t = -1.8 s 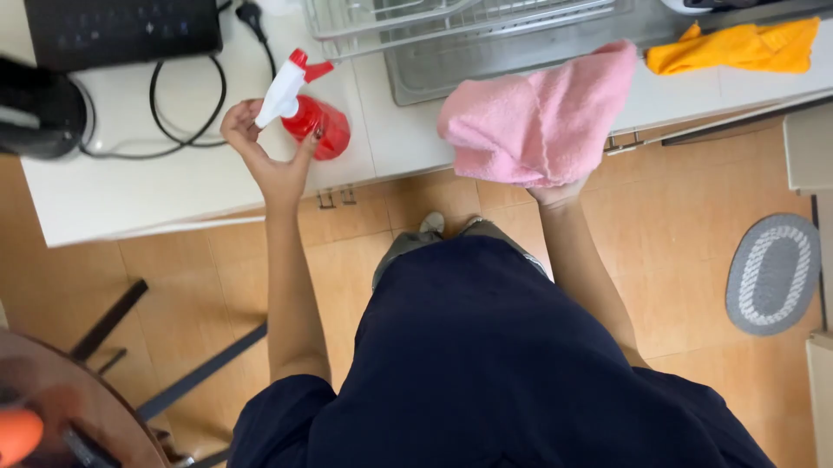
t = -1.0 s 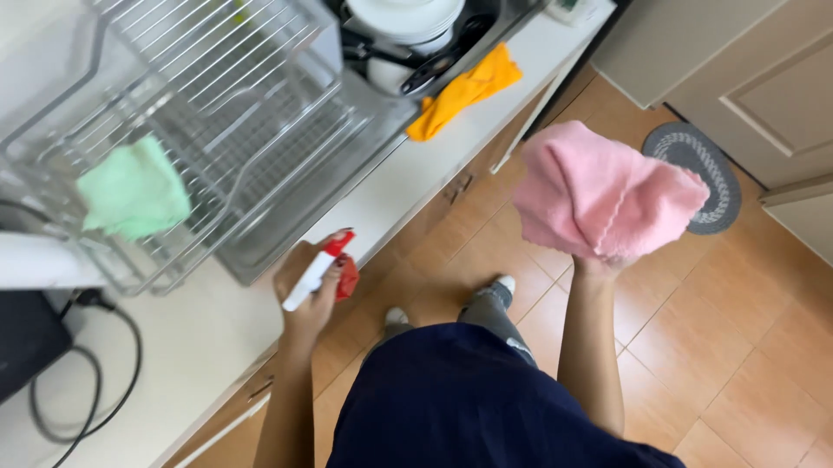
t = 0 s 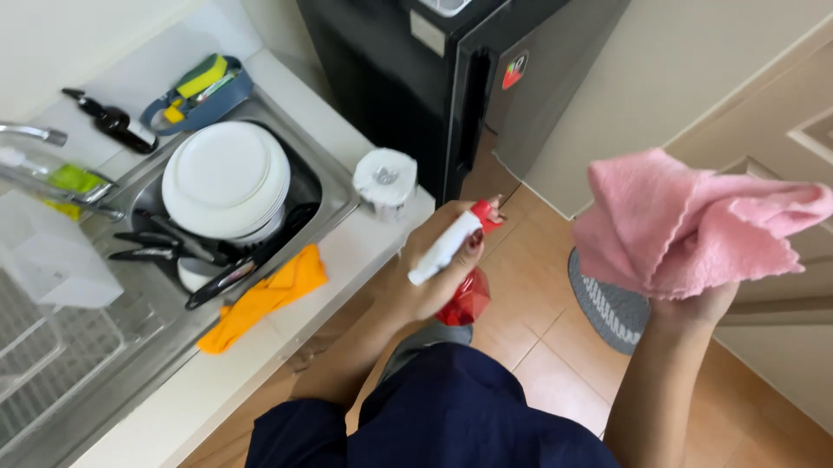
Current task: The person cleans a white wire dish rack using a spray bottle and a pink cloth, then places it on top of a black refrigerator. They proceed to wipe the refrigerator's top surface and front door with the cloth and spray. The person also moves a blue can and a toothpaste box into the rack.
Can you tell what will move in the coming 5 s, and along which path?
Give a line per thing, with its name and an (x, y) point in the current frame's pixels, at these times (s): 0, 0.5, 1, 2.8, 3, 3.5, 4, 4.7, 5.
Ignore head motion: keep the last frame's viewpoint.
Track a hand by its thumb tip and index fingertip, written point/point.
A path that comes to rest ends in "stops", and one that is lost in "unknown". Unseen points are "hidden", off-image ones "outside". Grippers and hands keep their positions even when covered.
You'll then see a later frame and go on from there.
red spray bottle with white head: (458, 273) (444, 70) outside outside outside (577, 17) (552, 249) (412, 429) outside
pink cloth: (690, 227) outside outside outside outside outside outside (335, 284) (268, 355)
white wire rack with mesh bottom: (445, 5) (445, 5) (445, 5) (445, 5) (445, 5) outside (440, 68) (267, 315) (198, 380)
left hand: (484, 243)/(493, 219) (444, 8)/(446, 13) outside outside outside outside/(504, 2) (499, 234)/(471, 244) (345, 461)/(347, 427) outside
right hand: (737, 235)/(708, 210) outside outside outside outside outside (549, 47)/(534, 47) (356, 292)/(331, 308) (280, 368)/(257, 385)

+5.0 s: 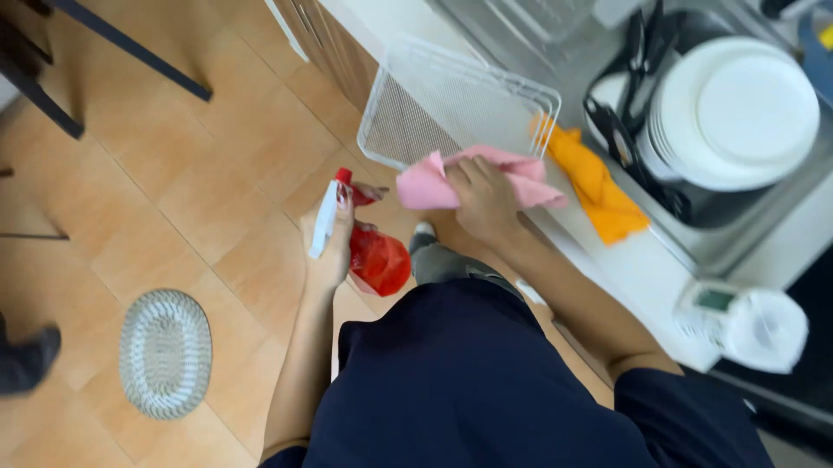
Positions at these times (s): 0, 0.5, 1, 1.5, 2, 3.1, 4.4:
red spray bottle with white head: (367, 244) (256, 101) outside outside outside outside outside
pink cloth: (475, 178) (397, 120) (364, 111) (323, 55) outside outside outside
white wire rack with mesh bottom: (456, 110) (381, 31) (361, 15) outside outside outside outside
left hand: (342, 191)/(370, 192) (232, 33)/(274, 60) outside outside outside outside outside
right hand: (462, 189)/(449, 171) (383, 133)/(373, 106) (351, 106)/(357, 85) (313, 53)/(320, 28) outside (331, 9)/(350, 6) outside

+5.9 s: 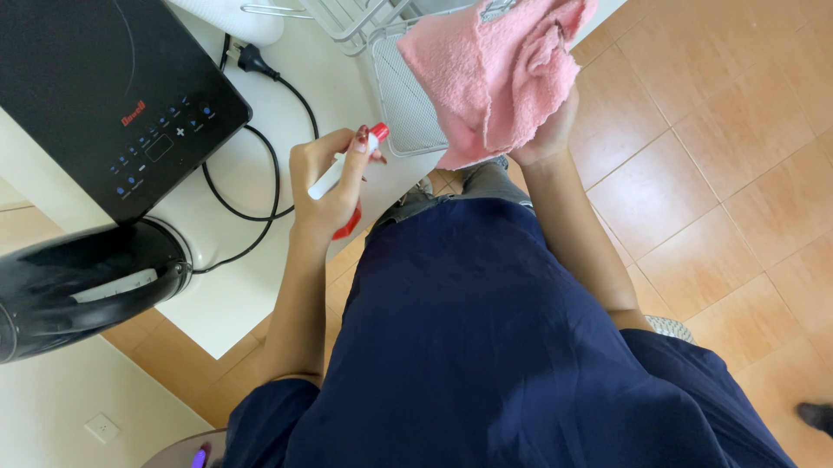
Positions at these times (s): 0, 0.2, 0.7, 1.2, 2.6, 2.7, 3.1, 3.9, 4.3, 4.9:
red spray bottle with white head: (346, 198) (339, 193) (337, 175) (318, 168) stops
pink cloth: (498, 75) (532, 65) (468, 91) (465, 87) (524, 70) (517, 67) (547, 48) (530, 42) (469, 99) (577, 87)
white wire rack with mesh bottom: (462, 78) (462, 78) (462, 78) (462, 78) (512, 72) (510, 66) (497, 44) (477, 21) (537, 11) (658, 5)
left hand: (363, 135)/(376, 153) (332, 134)/(354, 147) (309, 154)/(338, 125) (332, 211)/(285, 134) (441, 113)/(437, 95) (439, 110)/(437, 97) (439, 87)/(431, 66) (427, 71)/(413, 50) (449, 77)/(426, 42) (524, 85)/(501, 47)
right hand: (559, 57)/(524, 33) (607, 54)/(564, 22) (444, 134)/(437, 87) (453, 155)/(427, 101) (465, 75)/(515, 14) (465, 60)/(520, 6) (519, 74)/(546, 9) (473, 93)/(497, 65) (450, 128)/(456, 100) (568, 85)/(579, 88)

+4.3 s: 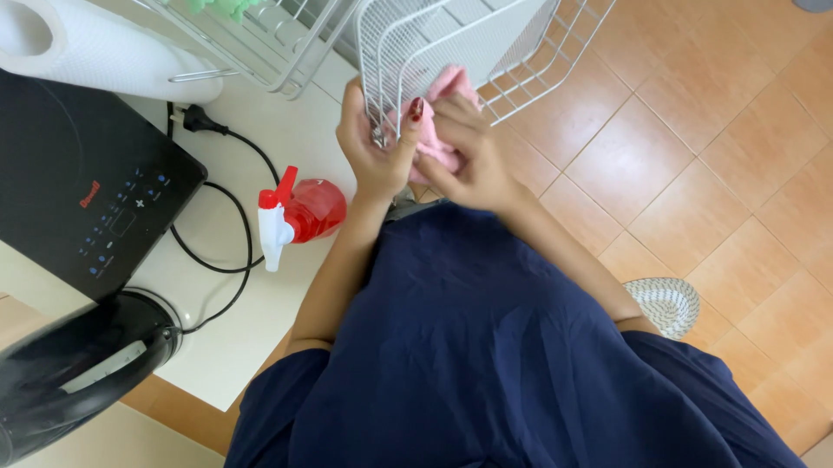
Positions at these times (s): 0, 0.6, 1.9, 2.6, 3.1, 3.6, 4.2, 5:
pink cloth: (436, 124) (543, 91) (656, 39) outside (525, 43) (610, 17) (561, 41) (530, 32)
white wire rack with mesh bottom: (475, 45) (534, 40) (621, 77) (553, 34) (553, 36) (556, 46) (552, 47) (511, 35)
left hand: (412, 107)/(385, 76) (486, 102)/(458, 69) (585, 122)/(566, 72) (488, 76)/(470, 61) (477, 85)/(463, 75) (486, 93)/(476, 85) (477, 94)/(463, 93) (466, 91)/(443, 78)
right hand: (422, 154)/(423, 126) (534, 91)/(546, 92) (666, 23)/(648, 5) outside (502, 114)/(501, 59) (589, 52)/(595, 13) (539, 71)/(543, 15) (518, 54)/outside

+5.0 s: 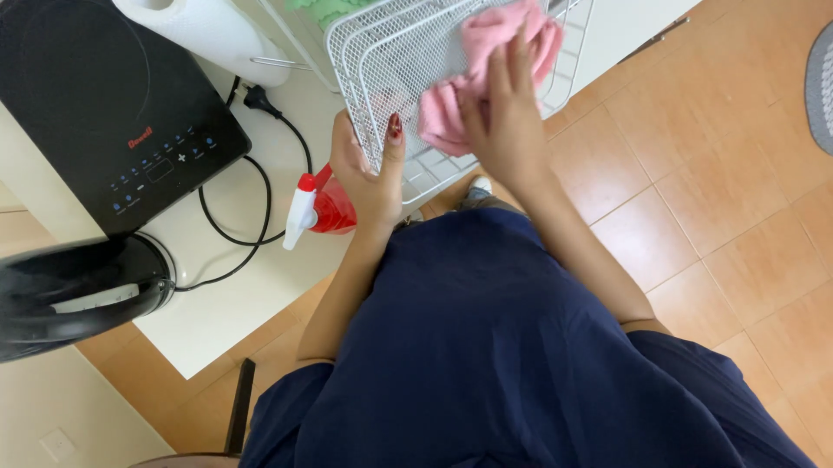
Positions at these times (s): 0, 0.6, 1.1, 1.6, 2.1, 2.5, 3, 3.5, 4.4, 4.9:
pink cloth: (484, 75) (445, 124) (458, 115) (514, 105) (600, 7) (549, 71) (625, 43) (581, 118) (588, 70) (612, 95)
white wire rack with mesh bottom: (456, 78) (468, 71) (467, 63) (462, 61) (455, 78) (419, 74) (485, 101) (426, 67) (522, 82) (541, 64)
left hand: (396, 125)/(382, 107) (404, 135)/(381, 105) (415, 138)/(377, 92) (407, 136)/(376, 103) (403, 138)/(382, 116) (370, 137)/(342, 110) (380, 130)/(391, 108) (327, 130)/(335, 120) (452, 116)/(522, 154) (413, 120)/(457, 85)
right hand: (470, 94)/(492, 39) (465, 145)/(435, 133) (482, 138)/(454, 123) (543, 115)/(532, 98) (589, 9)/outside (558, 95)/(562, 77) (680, 63)/(661, 22) (637, 96)/(604, 68) (591, 14)/outside (605, 33)/(569, 38)

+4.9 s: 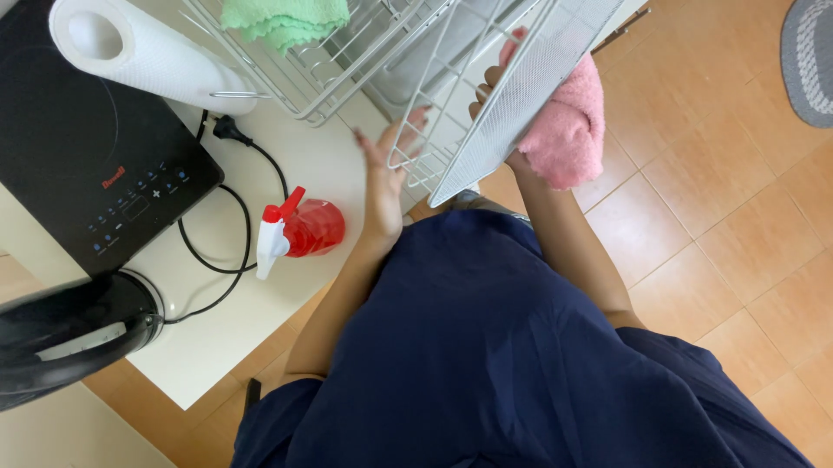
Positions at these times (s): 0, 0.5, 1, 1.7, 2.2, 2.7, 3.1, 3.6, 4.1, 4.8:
pink cloth: (562, 117) (542, 134) (504, 150) (415, 182) (629, 52) (518, 86) (576, 91) (602, 83) (505, 141) (572, 108)
white wire rack with mesh bottom: (495, 91) (445, 77) (483, 98) (489, 87) (486, 109) (483, 162) (505, 168) (488, 171) (434, 178) (447, 225)
left hand: (373, 148)/(417, 112) (331, 117)/(365, 72) (357, 118)/(405, 93) (353, 124)/(399, 117) (394, 161)/(434, 169) (440, 205)/(455, 203) (412, 221)/(440, 223) (419, 202)/(426, 169) (434, 186)/(431, 213) (289, 196)/(332, 239)
right hand: (550, 61)/(517, 67) (650, 78)/(605, 50) (509, 188)/(554, 93) (437, 165)/(434, 136) (634, 41)/(638, 30) (502, 117)/(499, 78) (593, 37)/(570, 57) (615, 63)/(591, 65) (491, 166)/(508, 149) (525, 95)/(506, 78)

